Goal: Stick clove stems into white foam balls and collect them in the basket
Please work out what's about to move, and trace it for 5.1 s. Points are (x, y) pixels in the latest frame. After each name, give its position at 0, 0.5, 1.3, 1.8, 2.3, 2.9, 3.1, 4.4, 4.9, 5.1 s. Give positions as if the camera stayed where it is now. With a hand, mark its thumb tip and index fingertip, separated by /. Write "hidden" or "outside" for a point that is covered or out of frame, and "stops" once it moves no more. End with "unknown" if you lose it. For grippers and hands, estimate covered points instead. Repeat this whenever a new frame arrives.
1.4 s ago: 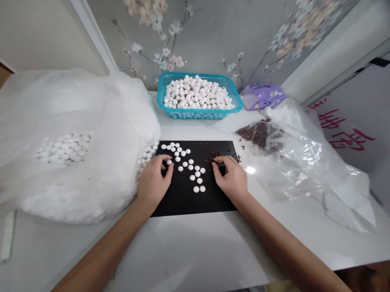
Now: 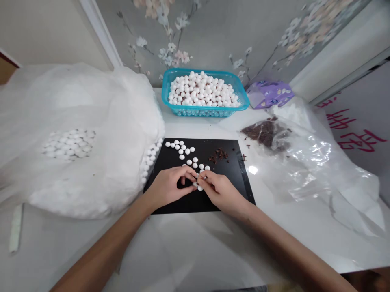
white foam ball: (182, 157) (182, 157) (182, 157) (182, 157) (182, 157) (182, 157) (182, 157) (178, 158) (197, 190) (198, 195)
brown clove stem: hidden hidden hidden hidden hidden hidden hidden (218, 160) (211, 175) (210, 177)
left hand: (194, 187)/(196, 178) (195, 186)/(196, 179) (196, 186)/(195, 181) (196, 186)/(193, 179) (192, 186)/(194, 180) (197, 186)/(192, 182) (196, 186)/(191, 183) (177, 161)/(179, 158) (196, 192)/(196, 190) (196, 196)/(198, 194)
right hand: (200, 180)/(201, 186) (200, 181)/(199, 183) (200, 182)/(198, 184) (204, 191)/(197, 190) (194, 193)/(197, 196) (204, 183)/(199, 191) (201, 187)/(201, 195) (221, 163)/(219, 163) (211, 178)/(215, 182) (211, 180)/(215, 185)

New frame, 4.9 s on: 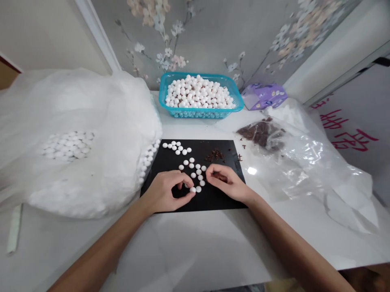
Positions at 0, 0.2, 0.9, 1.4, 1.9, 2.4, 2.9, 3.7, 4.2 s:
white foam ball: (178, 152) (178, 152) (178, 152) (178, 152) (178, 152) (178, 152) (178, 152) (174, 158) (193, 185)
brown clove stem: (207, 174) (205, 177) (199, 185) (197, 183) (196, 183) (196, 183) (198, 185) hidden hidden
brown clove stem: hidden hidden hidden hidden hidden hidden hidden (216, 159) (206, 166)
left hand: (192, 192)/(192, 190) (192, 196)/(194, 194) (193, 191)/(195, 187) (190, 188)/(194, 184) (192, 187)/(194, 183) (191, 187)/(190, 186) (192, 188)/(195, 188) (172, 162)/(177, 154) (193, 187)/(193, 185)
right hand: (206, 177)/(211, 182) (206, 180)/(211, 184) (202, 189)/(202, 193) (200, 186)/(200, 189) (196, 183)/(199, 186) (193, 184)/(198, 186) (214, 164)/(216, 164) (219, 161)/(218, 160) (210, 168)/(212, 165)

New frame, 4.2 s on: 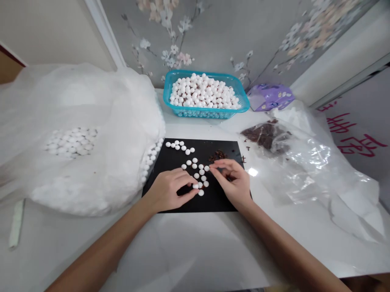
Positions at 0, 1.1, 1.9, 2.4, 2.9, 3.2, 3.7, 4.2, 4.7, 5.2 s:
white foam ball: (196, 186) (193, 183) (193, 185) (193, 186) (193, 184) (191, 185) (183, 181) stops
white foam ball: (188, 152) (188, 152) (188, 152) (188, 152) (188, 152) (188, 152) (188, 152) (184, 160) (188, 167) (195, 187)
brown clove stem: (210, 166) (194, 182) (194, 185) (194, 186) (195, 184) hidden hidden hidden hidden hidden
brown clove stem: hidden hidden hidden hidden hidden hidden hidden (216, 161) (215, 161) (201, 178)
left hand: (196, 188)/(196, 185) (197, 186)/(188, 186) (198, 187)/(189, 187) (197, 187)/(190, 186) (198, 186)/(190, 185) (196, 186)/(188, 187) (192, 175)/(192, 163) (181, 166)/(187, 158) (189, 172)/(188, 168) (198, 186)/(195, 185)
right hand: (213, 169)/(216, 165) (201, 186)/(201, 191) (203, 196)/(202, 196) (200, 197)/(204, 200) (202, 192)/(199, 194) (192, 201)/(193, 198) (216, 161)/(220, 163) (218, 163)/(217, 166) (218, 164)/(216, 165) (206, 179)/(202, 181)

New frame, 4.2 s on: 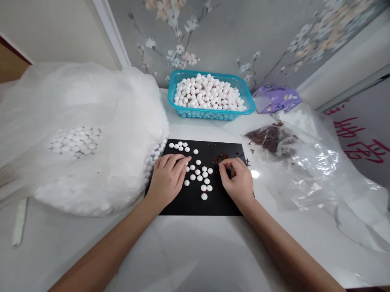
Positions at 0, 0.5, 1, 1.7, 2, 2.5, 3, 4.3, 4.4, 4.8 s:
white foam ball: (188, 161) (192, 169) (199, 189) (198, 182) (198, 183) (198, 183) (199, 183) (201, 185) stops
brown clove stem: (220, 163) (219, 164) (205, 181) (202, 181) (201, 182) (201, 182) (201, 183) hidden hidden hidden
left hand: (185, 168)/(191, 160) (192, 174)/(192, 170) (201, 189)/(198, 188) (200, 184)/(197, 183) (200, 186)/(198, 183) (201, 184)/(198, 182) (201, 184)/(198, 182) (189, 170)/(188, 156) (187, 166)/(184, 149) (185, 164)/(183, 153)
right hand: (222, 166)/(221, 168) (222, 167)/(220, 168) (209, 182)/(206, 184) (207, 183)/(201, 182) (207, 185)/(201, 183) (208, 185)/(200, 185) (208, 191)/(198, 185) (219, 166)/(214, 165) (221, 165)/(217, 164) (224, 165)/(221, 163)

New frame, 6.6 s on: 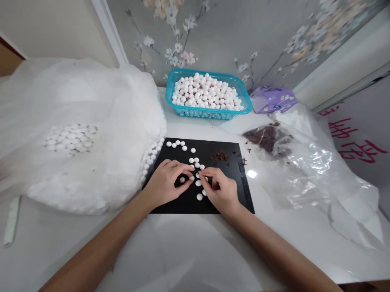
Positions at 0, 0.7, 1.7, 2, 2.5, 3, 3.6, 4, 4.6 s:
white foam ball: (192, 178) (193, 179) (190, 178) (191, 177) (191, 177) (190, 177) (187, 177) (187, 177) (188, 166)
brown clove stem: (199, 173) (194, 176) hidden hidden hidden hidden hidden hidden (193, 166)
left hand: (190, 179)/(193, 172) (192, 179)/(193, 164) (194, 179)/(192, 168) (194, 179)/(192, 168) (193, 178)/(191, 169) (195, 179)/(192, 169) (184, 178)/(189, 168) (183, 175)/(187, 170) (182, 173)/(190, 167)
right hand: (204, 176)/(202, 175) (201, 181)/(195, 178) (201, 186)/(191, 183) (202, 186)/(191, 181) (202, 186)/(191, 182) (202, 185)/(193, 185) (193, 160)/(189, 160) (194, 155)/(191, 152) (191, 168)/(190, 167)

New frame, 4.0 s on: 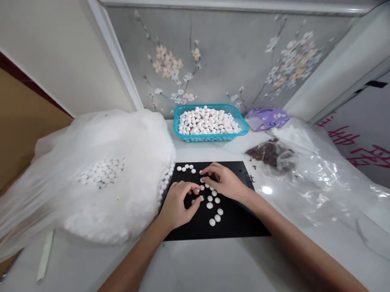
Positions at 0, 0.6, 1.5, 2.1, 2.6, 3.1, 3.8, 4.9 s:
white foam ball: (201, 198) (201, 188) (208, 198) (210, 199) (209, 198) (209, 198) (193, 197) hidden
white foam ball: (193, 170) (193, 170) (193, 170) (193, 170) (193, 170) (193, 170) (193, 170) (212, 197)
brown clove stem: hidden (205, 187) (220, 189) (215, 194) (214, 195) (213, 195) hidden hidden
brown clove stem: hidden hidden hidden hidden hidden hidden (224, 181) (218, 190)
left hand: (198, 196)/(201, 191) (196, 194)/(203, 188) (212, 199)/(211, 199) (212, 200)/(211, 201) (212, 200)/(211, 199) (212, 200)/(211, 200) (199, 194)/(202, 187) (211, 201)/(211, 194)
right hand: (205, 176)/(202, 174) (204, 189)/(203, 188) (227, 192)/(220, 192) (224, 198)/(214, 198) (217, 203)/(213, 198) (217, 203)/(214, 199) (228, 181)/(225, 183) (224, 193)/(220, 193)

